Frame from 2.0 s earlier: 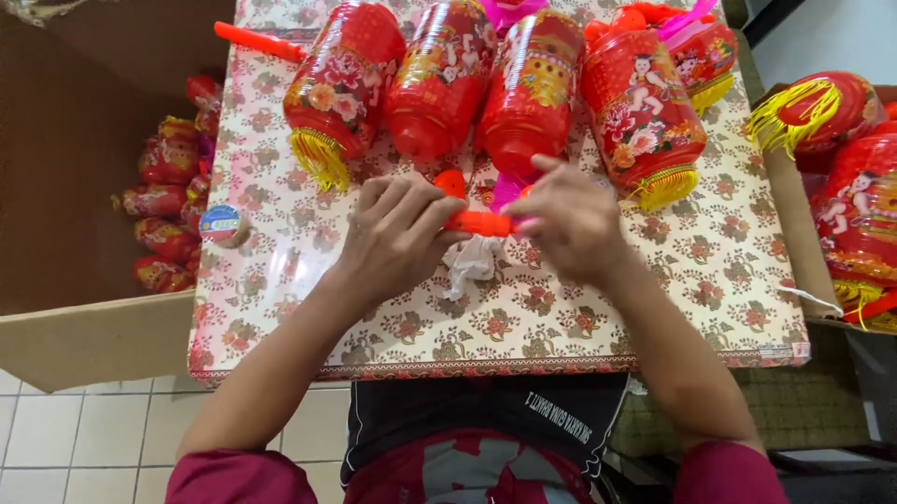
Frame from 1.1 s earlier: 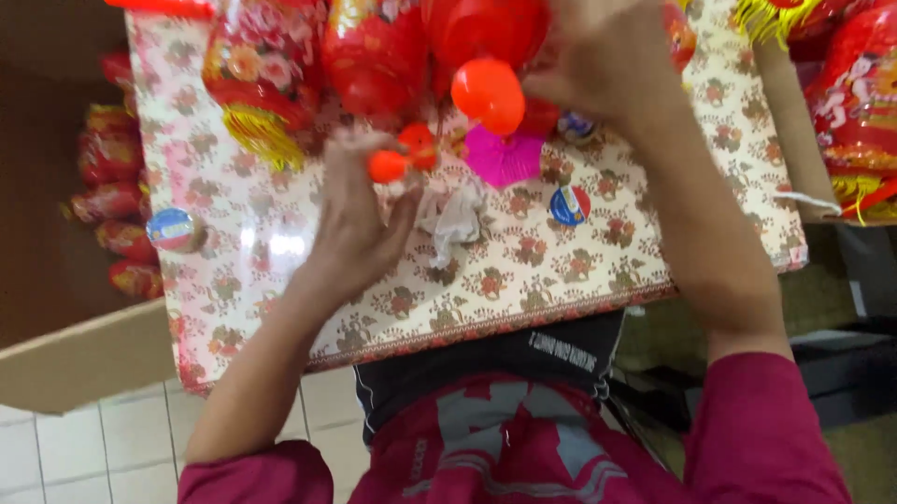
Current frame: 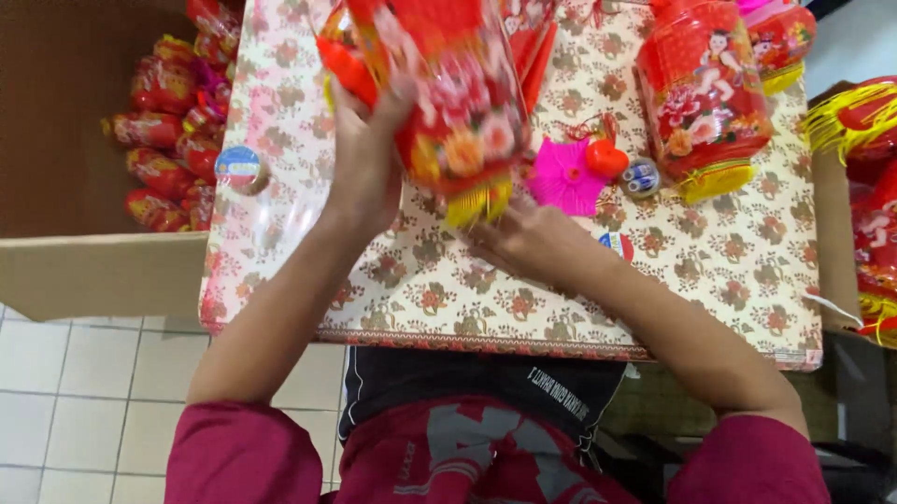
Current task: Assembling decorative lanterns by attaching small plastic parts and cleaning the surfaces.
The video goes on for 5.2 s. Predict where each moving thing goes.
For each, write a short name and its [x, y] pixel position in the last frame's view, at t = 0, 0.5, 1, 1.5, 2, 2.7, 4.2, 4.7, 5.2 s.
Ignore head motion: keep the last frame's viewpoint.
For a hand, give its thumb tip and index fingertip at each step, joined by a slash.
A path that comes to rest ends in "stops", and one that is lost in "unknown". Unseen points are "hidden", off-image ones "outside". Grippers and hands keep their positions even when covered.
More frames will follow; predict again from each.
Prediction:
red lantern with yellow tassel: [448, 91] [421, 69] [450, 83] [541, 187] [552, 186] [541, 177] [559, 192] [520, 134] [575, 193]
orange lantern handle stick: [348, 73] [330, 84] [353, 86] [478, 144] [478, 151] [460, 156] [464, 173] [441, 152] [481, 190]
crumpled white tissue: hidden hidden hidden [632, 125] [617, 146] [595, 191] [623, 197] [524, 259] [685, 152]
left hand: [407, 85]/[372, 54] [389, 124]/[349, 59] [425, 122]/[354, 55] [530, 197]/[500, 137] [533, 218]/[504, 135] [514, 197]/[489, 127] [515, 188]/[520, 177] [504, 170]/[498, 156] [545, 225]/[541, 154]
right hand: [471, 248]/[455, 219] [499, 235]/[503, 229] [483, 255]/[466, 241] [625, 169]/[648, 121] [582, 227]/[606, 124] [578, 273]/[568, 179] [591, 205]/[650, 112] [607, 171]/[610, 121] [643, 153]/[656, 90]

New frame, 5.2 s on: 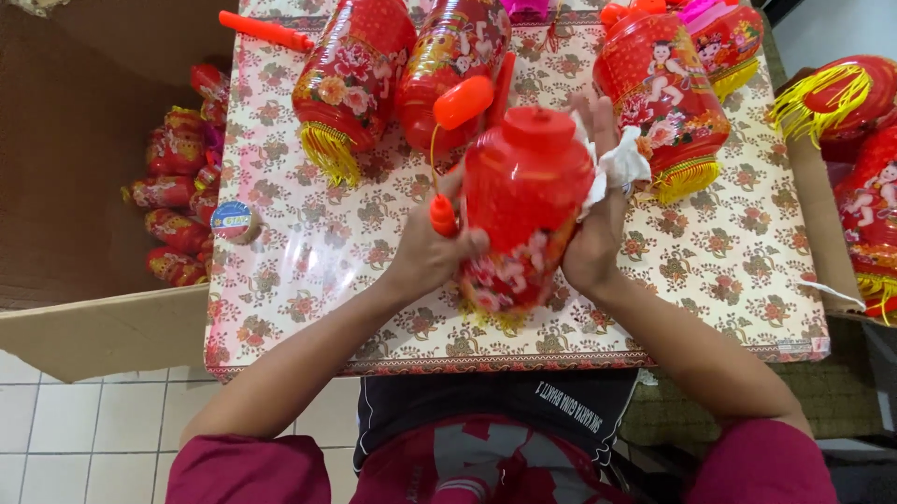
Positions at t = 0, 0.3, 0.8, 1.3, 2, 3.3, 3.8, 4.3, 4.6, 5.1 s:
red lantern with yellow tassel: [521, 210] [476, 164] [513, 211] [509, 207] [468, 177] [479, 170] [477, 157] [503, 194] [503, 206] [499, 202]
orange lantern handle stick: [443, 216] [390, 185] [435, 215] [428, 212] [403, 200] [407, 187] [410, 192] [426, 195] [431, 190] [431, 183]
crumpled white tissue: [617, 161] [513, 263] [595, 203] [606, 164] [527, 217] [551, 300] [484, 240] [578, 107] [554, 124] [529, 174]
left hand: [503, 242]/[498, 176] [435, 180]/[442, 126] [492, 253]/[496, 181] [484, 237]/[495, 188] [466, 206]/[459, 179] [457, 198]/[449, 149] [472, 206]/[446, 146] [479, 216]/[490, 185] [449, 209]/[497, 192] [434, 197]/[497, 194]
right hand: [584, 166]/[589, 107] [493, 272]/[513, 184] [567, 219]/[586, 123] [569, 240]/[543, 156] [562, 224]/[541, 164] [548, 301]/[524, 276] [484, 279]/[435, 248] [562, 209]/[580, 118] [564, 214]/[551, 140] [552, 255]/[515, 196]

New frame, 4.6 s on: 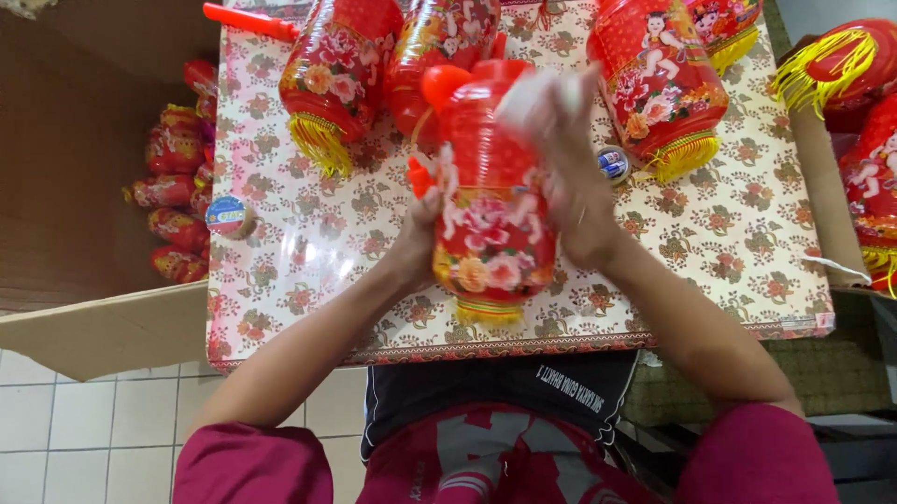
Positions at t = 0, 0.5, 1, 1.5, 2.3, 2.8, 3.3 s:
red lantern with yellow tassel: [493, 189] [490, 186] [508, 189] [505, 186] [538, 142] [544, 181] [376, 123]
orange lantern handle stick: [419, 176] [420, 169] [432, 182] [413, 191] [430, 198] [453, 225] [285, 120]
crumpled white tissue: [540, 101] [518, 154] [556, 95] [582, 89] [614, 65] [543, 145] [495, 199]
left hand: [436, 195]/[488, 175] [421, 183]/[488, 178] [463, 187]/[479, 160] [465, 208]/[482, 176] [488, 212]/[458, 126] [512, 280]/[493, 167] [305, 136]/[360, 101]
right hand: [554, 194]/[537, 117] [544, 236]/[503, 177] [556, 184]/[547, 109] [574, 205]/[579, 102] [593, 174]/[612, 84] [541, 197]/[525, 139] [505, 183]/[498, 193]

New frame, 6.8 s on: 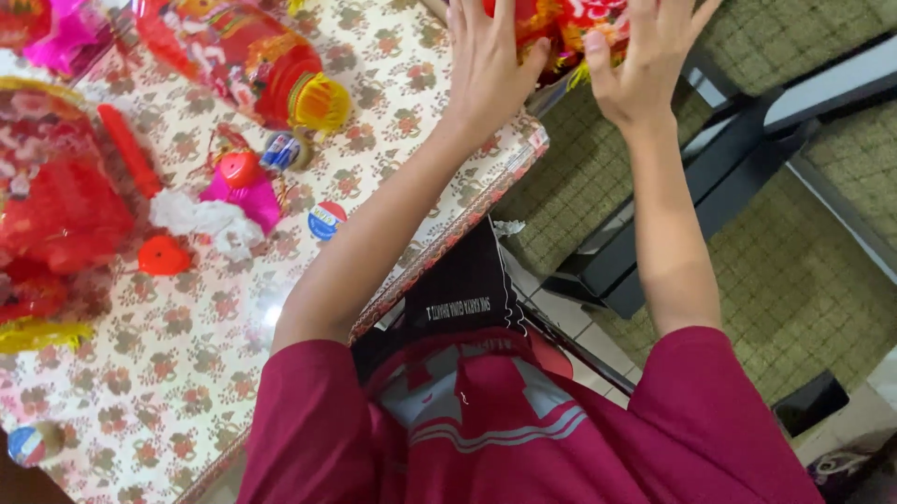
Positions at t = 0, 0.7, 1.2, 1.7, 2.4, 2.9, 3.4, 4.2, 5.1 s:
red lantern with yellow tassel: [568, 25] [575, 28] [590, 29] outside outside outside outside outside hidden
red lantern with yellow tassel: [235, 53] [235, 53] [235, 53] [235, 53] [159, 39] [192, 51] [208, 65] [183, 105] [183, 105]
orange lantern handle tube: hidden hidden hidden hidden hidden [103, 156] [106, 215] [145, 263] [162, 269]
orange handle cap with heart ornament: hidden hidden hidden hidden hidden outside outside [10, 262] [51, 248]
right hand: [595, 42]/outside [600, 17]/outside [601, 25]/outside [422, 74]/[431, 54] [151, 79]/outside [217, 34]/outside [241, 99]/[190, 8] [152, 257]/[128, 236] [180, 270]/[178, 233]

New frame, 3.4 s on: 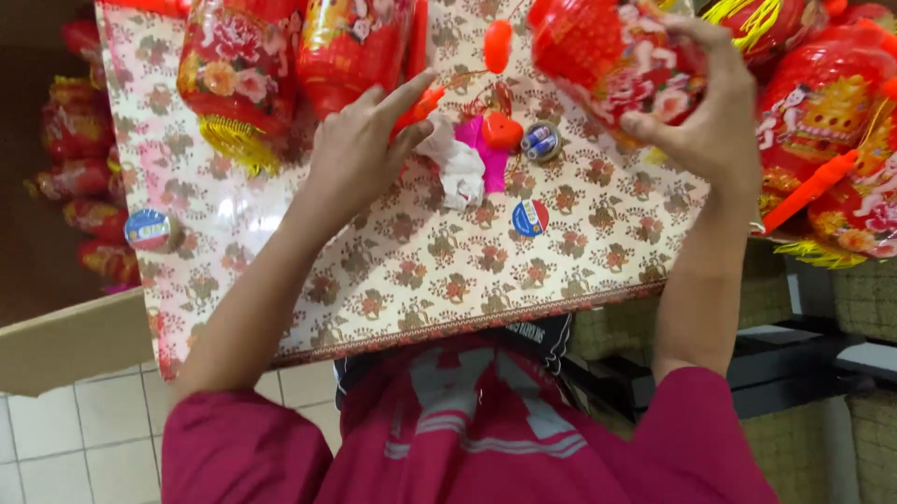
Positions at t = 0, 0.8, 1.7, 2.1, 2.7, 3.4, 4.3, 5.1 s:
red lantern with yellow tassel: [619, 67] [528, 105] stops
orange lantern handle tube: [418, 108] [422, 168] [430, 182] [430, 181] [428, 190] [420, 202] [389, 167] [370, 165]
orange handle cap with heart ornament: [498, 46] [450, 134] [465, 138] [459, 144] [462, 141] [444, 147] [456, 139] [453, 126]
left hand: [428, 125]/[425, 69] [426, 176]/[410, 157] [445, 204]/[422, 167] [433, 194]/[419, 164] [434, 201]/[427, 180] [438, 222]/[421, 190] [415, 183]/[400, 162] [378, 173]/[386, 141]
right hand: [628, 111]/[672, 30] [435, 168]/[432, 139] [444, 193]/[451, 159] [444, 187]/[452, 165] [437, 190]/[448, 172] [430, 201]/[432, 182] [457, 137]/[473, 123] [541, 119]/[554, 120]

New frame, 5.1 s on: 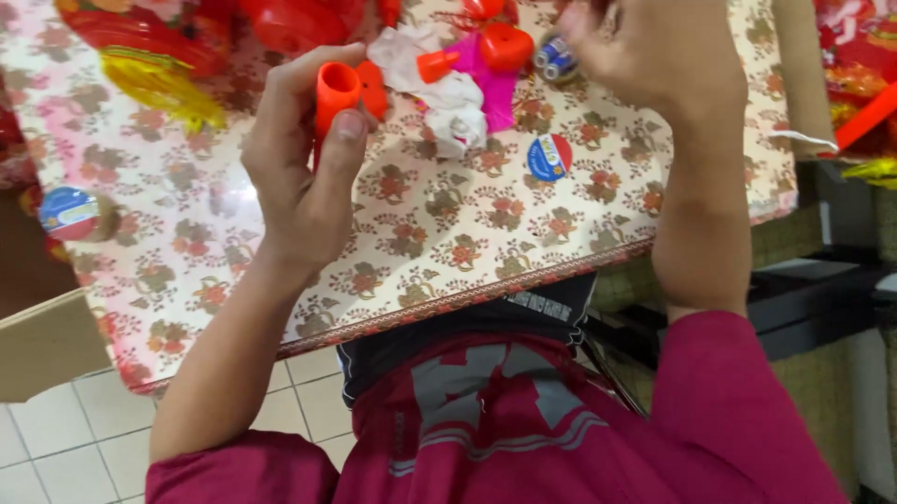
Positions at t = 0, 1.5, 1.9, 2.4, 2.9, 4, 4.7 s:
orange lantern handle tube: [335, 101] [431, 134] [439, 142] [363, 130] [362, 132] [420, 132] [394, 149]
blue and white AA battery: [552, 57] [485, 121] [476, 126] hidden hidden hidden hidden
blue and white AA battery: [562, 64] [562, 64] [562, 64] [556, 60] [552, 56] [473, 133] hidden
left hand: [348, 110]/[354, 62] [446, 154]/[443, 108] [453, 160]/[455, 111] [359, 145]/[389, 144] [388, 128]/[384, 159] [445, 145]/[438, 106] [427, 140]/[422, 164]
right hand: [561, 27]/[579, 27] [507, 136]/[524, 104] [485, 142]/[506, 130] [512, 105]/[522, 56] [540, 91]/[545, 49] [496, 147]/[517, 124] [455, 185]/[416, 141]

